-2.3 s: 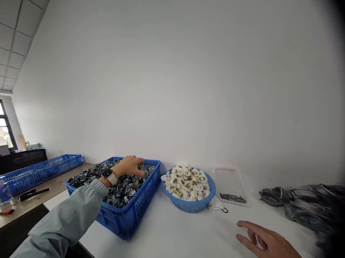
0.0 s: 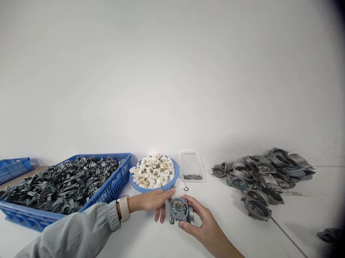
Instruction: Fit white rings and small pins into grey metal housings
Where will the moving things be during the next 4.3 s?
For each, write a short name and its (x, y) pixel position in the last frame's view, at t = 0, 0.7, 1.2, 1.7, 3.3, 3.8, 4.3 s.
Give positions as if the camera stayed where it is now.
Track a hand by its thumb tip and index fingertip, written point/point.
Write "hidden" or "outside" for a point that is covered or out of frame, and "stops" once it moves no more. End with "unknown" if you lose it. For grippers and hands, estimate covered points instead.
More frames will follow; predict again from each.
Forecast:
grey metal housing: (181, 211) (180, 220) (182, 225) (186, 218) hidden hidden (176, 226)
left hand: (176, 189)/(172, 214) (177, 242)/(174, 213) (181, 247)/(176, 222) (182, 233)/(178, 218) unknown
right hand: (180, 219)/(179, 197) (181, 227)/(179, 209) (184, 236)/(182, 212) (175, 182)/(175, 179) unknown

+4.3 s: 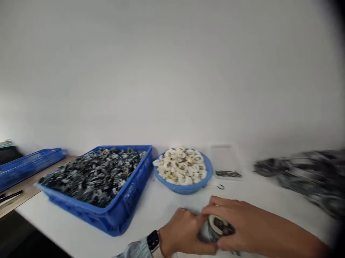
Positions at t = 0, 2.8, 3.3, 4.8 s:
grey metal housing: (215, 230) (217, 231) (221, 232) (225, 229)
left hand: (220, 256)/(210, 219) (216, 249)/(211, 215) (215, 248)/(214, 219) (219, 252)/(208, 219)

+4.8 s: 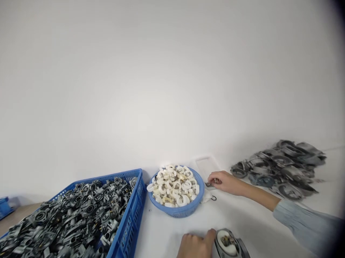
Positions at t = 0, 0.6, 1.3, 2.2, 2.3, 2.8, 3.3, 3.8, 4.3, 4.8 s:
small metal pin: (209, 184) (228, 229) (225, 231) (226, 231) (226, 232) (227, 233) stops
left hand: outside/(212, 240) outside/(215, 238) (225, 253)/(215, 235) (227, 249)/(222, 236) (228, 250)/(222, 237) (228, 251)/(222, 239) (227, 251)/(222, 239) (229, 252)/(223, 239) stops
right hand: (214, 185)/(210, 187) (225, 227)/(222, 225) (224, 229)/(222, 227) (226, 230)/(223, 229) (226, 230)/(224, 229) (227, 230)/(224, 228) (227, 227)/(226, 227) (227, 231)/(225, 229) (228, 233)/(225, 231) (226, 230)/(225, 228)

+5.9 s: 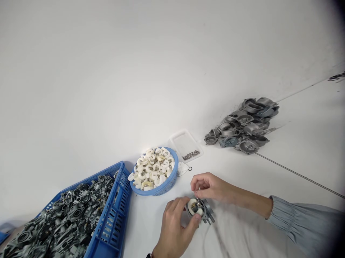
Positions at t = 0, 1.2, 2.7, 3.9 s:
right hand: (194, 196)/(194, 193) (192, 196)/(195, 198) (204, 210)/(197, 200) (205, 207)/(197, 200)

